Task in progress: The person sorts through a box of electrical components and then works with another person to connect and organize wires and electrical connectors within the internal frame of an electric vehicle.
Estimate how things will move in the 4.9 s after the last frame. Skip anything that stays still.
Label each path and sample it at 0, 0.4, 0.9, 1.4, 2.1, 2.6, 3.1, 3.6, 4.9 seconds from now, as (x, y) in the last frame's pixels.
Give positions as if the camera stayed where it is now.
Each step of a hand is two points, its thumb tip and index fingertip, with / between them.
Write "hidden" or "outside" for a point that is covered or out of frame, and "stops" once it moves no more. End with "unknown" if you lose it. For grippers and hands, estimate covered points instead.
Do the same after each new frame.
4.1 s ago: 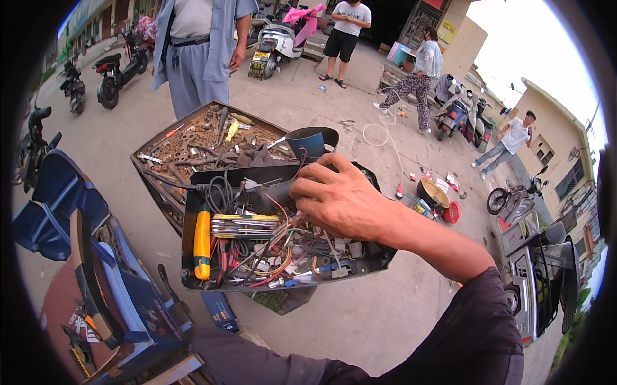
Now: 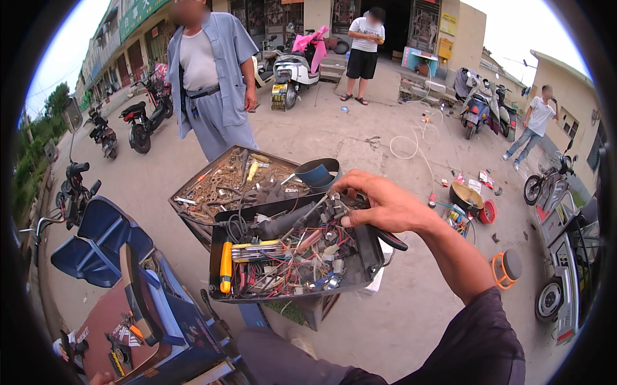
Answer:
metal lever mechanism with black handle: (342, 209) (357, 214) (349, 258) (349, 262) (346, 276) (346, 277) (346, 280) (345, 281) (347, 286)
tangle of colored wires and connectors: (299, 258) (299, 258) (305, 232) (305, 233) (303, 242) (301, 246) (302, 246) (298, 249) (315, 247)
dark gray cylindrical corded tool: (284, 222) (284, 222) (310, 270) (301, 270) (285, 270) (293, 283) stops
right hand: (348, 226)/(335, 196) (351, 234)/(348, 203) (359, 278)/(348, 245) (350, 280)/(353, 242) (351, 291)/(346, 256) (351, 294)/(345, 258) (354, 295)/(345, 264) (353, 296)/(344, 265) (353, 301)/(347, 271)

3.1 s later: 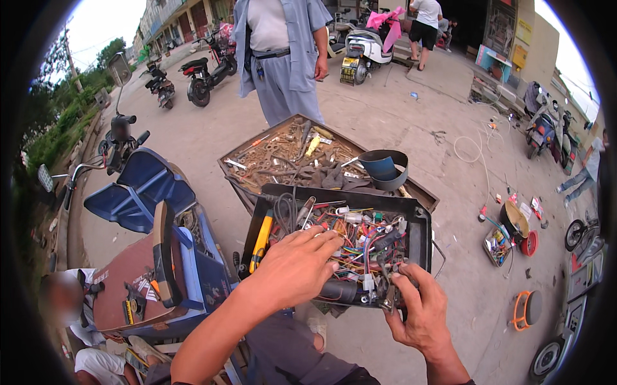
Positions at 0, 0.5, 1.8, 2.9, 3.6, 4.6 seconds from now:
metal lever mechanism with black handle: (390, 292) (389, 292) (390, 298) (414, 295) (429, 284) (434, 276)
tangle of colored wires and connectors: (359, 245) (355, 247) (373, 246) (357, 238) (376, 237) (371, 244)
left hand: (333, 267)/(335, 243) (333, 289)/(328, 271) (364, 264)/(362, 237) (328, 241)/(311, 229) (370, 280)/(363, 243) (351, 254)/(365, 216)
right hand: (392, 307)/(395, 276) (391, 307)/(395, 277) (390, 313)/(395, 285) (398, 305)/(426, 276) (411, 304)/(446, 271) (418, 303)/(455, 260)

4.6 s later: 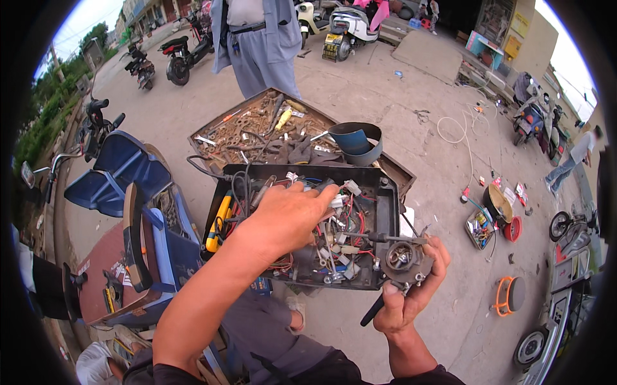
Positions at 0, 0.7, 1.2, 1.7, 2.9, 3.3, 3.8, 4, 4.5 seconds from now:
metal lever mechanism with black handle: (404, 260) (401, 254) (408, 241) (356, 195) (360, 200) hidden hidden hidden hidden
small white connector with short wires: hidden hidden hidden hidden (354, 227) (324, 250) (250, 275) (218, 285) (128, 320)
tangle of colored wires and connectors: (333, 221) (336, 222) (331, 225) (293, 221) stops
dark gray cylindrical corded tool: hidden (292, 253) (283, 251) (273, 249) (265, 250) (250, 249) stops
left hand: (317, 231)/(331, 191) (312, 218)/(312, 194) (316, 235)/(324, 195) (234, 260)/(237, 226) (252, 260)/(242, 230) (324, 265)/(326, 238) (246, 282)/(251, 269) (212, 293)/(213, 281) (131, 331)/(121, 319)
right hand: (386, 288)/(428, 242) (384, 283)/(424, 237) (398, 271)/(427, 223) (365, 215)/(365, 170) (370, 231)/(370, 227) (344, 246)/(335, 235) (262, 265)/(249, 257) (229, 273)/(215, 265) (139, 317)/(132, 313)

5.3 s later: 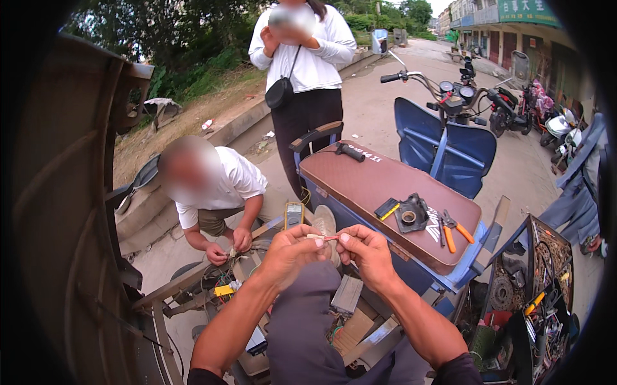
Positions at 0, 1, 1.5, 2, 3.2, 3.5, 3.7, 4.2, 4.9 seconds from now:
small white connector with short wires: (318, 238) (250, 247) (262, 269) (262, 270) (263, 279) stops
left hand: (322, 241)/(324, 235) (235, 280)/(230, 276) (240, 302)/(236, 298) (252, 302)/(244, 298) (255, 298)/(249, 294) (262, 296)/(252, 291) (262, 296)/(253, 291) (255, 295)/(248, 291) (257, 295)/(248, 291)
right hand: (345, 236)/(340, 236) (252, 249)/(253, 251) (265, 270)/(265, 268) (264, 271)/(265, 270) (266, 279)/(266, 279) (266, 281)/(266, 280) stops

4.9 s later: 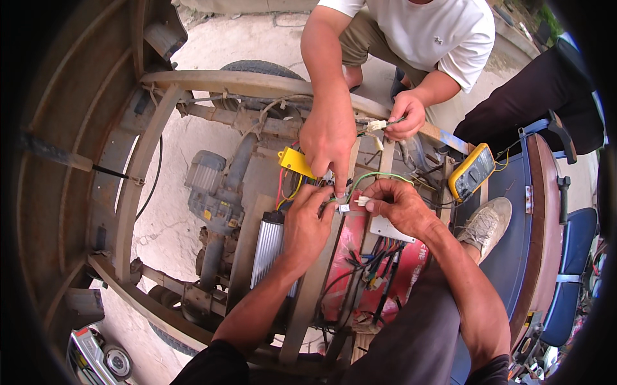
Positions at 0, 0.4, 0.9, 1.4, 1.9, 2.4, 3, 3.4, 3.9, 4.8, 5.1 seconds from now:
small white connector with short wires: (362, 200) (362, 201) (362, 202) (352, 202) (349, 204) (345, 207) (342, 209) (343, 208) (342, 207) (339, 201) (336, 205)
white wiring harness plug: (340, 197) (340, 198) (338, 198) (338, 201) (339, 204) (337, 206) (336, 208) (339, 208) (338, 208) (333, 204) (333, 209)
left hand: (334, 206)/(330, 189) (335, 206)/(333, 192) (334, 207)/(328, 193) (335, 209)/(335, 192) (338, 213)/(338, 196) (337, 213)/(334, 197) (338, 215)/(333, 199) (336, 216)/(334, 200) (337, 217)/(333, 203) (337, 213)/(330, 199) (336, 216)/(325, 207)
right hand: (368, 208)/(366, 201) (368, 207)/(364, 200) (369, 209)/(362, 200) (358, 208)/(355, 202) (353, 207)/(352, 202) (353, 210)/(350, 201) (352, 213)/(347, 206) (347, 211)/(345, 205) (345, 210)/(344, 211) (357, 203)/(357, 191) (342, 197)/(340, 196)

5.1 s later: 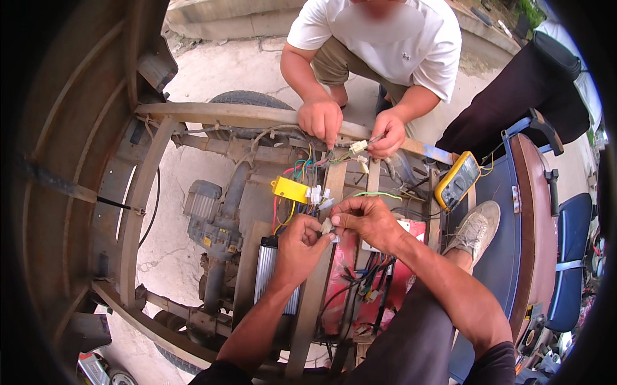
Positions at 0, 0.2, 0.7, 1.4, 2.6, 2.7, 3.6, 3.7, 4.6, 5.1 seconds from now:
small white connector with short wires: (327, 226) (326, 221) (332, 213) (329, 216) (337, 212) (336, 212) (332, 214) (332, 215) (331, 216) (328, 223)
white wiring harness plug: (325, 230) (323, 225) (327, 216) (326, 220) (332, 214) (332, 214) (328, 217) (327, 218) (327, 218) hidden
left hand: (328, 236)/(317, 228) (323, 231)/(317, 220) (312, 219)/(313, 209) (334, 204)/(332, 201) (318, 223)/(319, 217) (319, 223)/(320, 217) (318, 224)/(319, 222) (317, 223)/(318, 222) (316, 225)/(318, 223) (333, 209)/(330, 204)
right hand: (332, 219)/(330, 218) (334, 212)/(331, 214) (341, 204)/(339, 207) (335, 204)/(335, 210) (346, 204)/(344, 206) (346, 204)/(344, 205) (342, 206)/(339, 212) (341, 207)/(338, 212) (341, 208)/(340, 211) (331, 212)/(333, 217)

